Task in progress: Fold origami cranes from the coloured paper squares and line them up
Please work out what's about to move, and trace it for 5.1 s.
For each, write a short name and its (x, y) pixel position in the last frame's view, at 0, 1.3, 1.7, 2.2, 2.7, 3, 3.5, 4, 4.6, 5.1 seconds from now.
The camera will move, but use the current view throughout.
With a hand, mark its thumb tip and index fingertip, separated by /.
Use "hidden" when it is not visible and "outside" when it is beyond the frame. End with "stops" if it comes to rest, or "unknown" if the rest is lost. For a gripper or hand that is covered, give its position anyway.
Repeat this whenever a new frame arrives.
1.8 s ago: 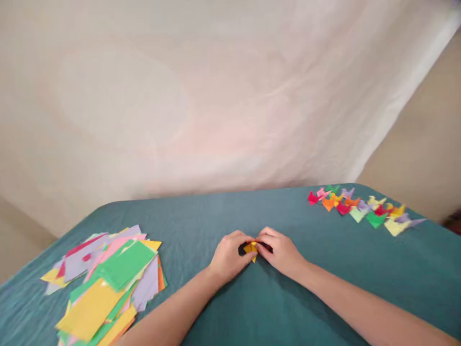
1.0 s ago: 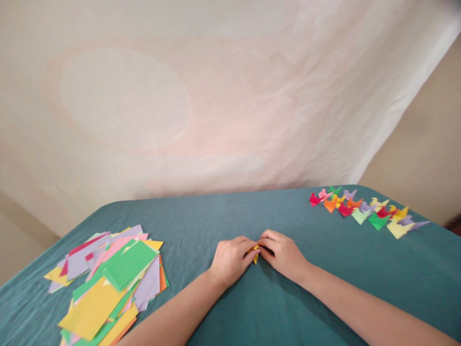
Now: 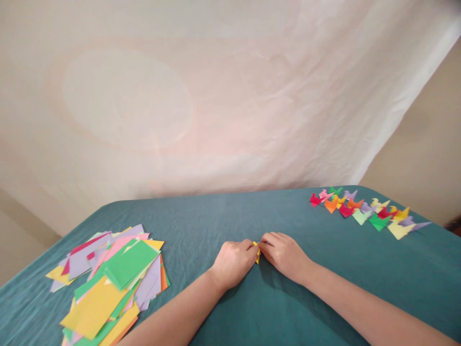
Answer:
left hand: (257, 253)/(253, 257) (266, 273)/(262, 253) (267, 277)/(262, 254) (264, 282)/(262, 261) (262, 295)/(262, 269) (255, 305)/(262, 267) (256, 269)/(257, 253) (259, 271)/(262, 252) (258, 265)/(262, 255) (258, 264)/(263, 252)
right hand: (263, 248)/(262, 252) (273, 247)/(258, 246) (271, 247)/(254, 245) (268, 249)/(255, 248) (271, 248)/(255, 247) (273, 249)/(254, 247) (273, 251)/(255, 248) (268, 254)/(260, 251) (281, 262)/(257, 253) (281, 272)/(258, 267)

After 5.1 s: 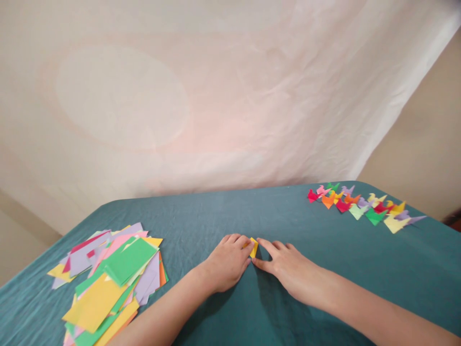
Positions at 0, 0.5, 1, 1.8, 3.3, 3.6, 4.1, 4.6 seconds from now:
left hand: (253, 259)/(259, 248) (254, 258)/(256, 247) (255, 257)/(255, 242) (243, 243)/(247, 236) (242, 239)/(249, 239) stops
right hand: (276, 267)/(254, 262) (272, 244)/(262, 248) (262, 244)/(252, 240) (253, 241)/(248, 242) stops

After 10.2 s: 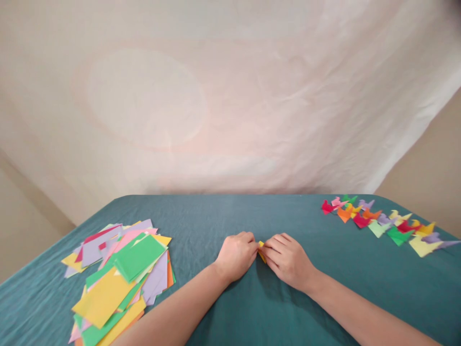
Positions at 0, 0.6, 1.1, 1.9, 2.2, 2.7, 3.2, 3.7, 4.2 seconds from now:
left hand: (257, 250)/(257, 252) (254, 248)/(260, 246) (260, 250)/(256, 252) (259, 250)/(254, 252) (255, 250)/(261, 249) (247, 245)/(261, 247) (249, 247)/(263, 247) (249, 248)/(262, 248) (253, 250)/(263, 246)
right hand: (265, 253)/(262, 253) (265, 252)/(260, 251) (268, 251)/(260, 250) (275, 249)/(262, 250) (274, 249)/(262, 251) (271, 251)/(256, 250) (270, 255)/(257, 254) stops

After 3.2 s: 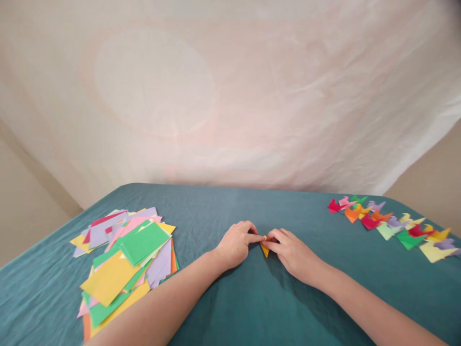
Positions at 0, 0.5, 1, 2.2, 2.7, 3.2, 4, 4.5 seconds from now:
left hand: (252, 240)/(267, 241) (253, 241)/(266, 242) (256, 243)/(267, 240) (262, 259)/(266, 249) (257, 264)/(268, 250) (251, 268)/(267, 254) (250, 248)/(266, 242) (252, 248)/(265, 242)

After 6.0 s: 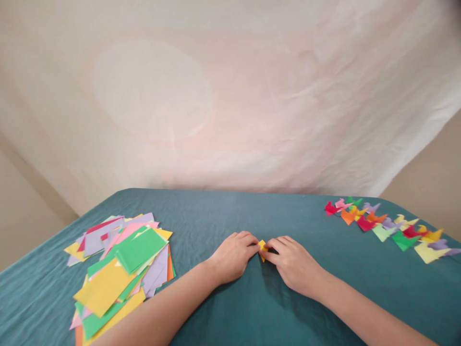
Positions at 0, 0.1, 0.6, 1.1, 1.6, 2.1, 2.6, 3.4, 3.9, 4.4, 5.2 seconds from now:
left hand: (253, 256)/(263, 253) (252, 256)/(263, 253) (252, 255)/(263, 252) (262, 255)/(261, 256) (262, 253)/(262, 250) (259, 255)/(265, 251) (259, 250)/(262, 253) (264, 258)/(261, 257) (251, 256)/(262, 256) (250, 257)/(263, 255) (251, 266)/(267, 263)
right hand: (274, 259)/(263, 258) (275, 259)/(263, 259) (277, 262)/(264, 258) (268, 255)/(267, 259) (269, 251)/(265, 253) (270, 250)/(266, 254) (269, 252)/(267, 256) (268, 256)/(265, 259) (273, 258)/(264, 259) (278, 264)/(262, 262) (293, 260)/(267, 268)

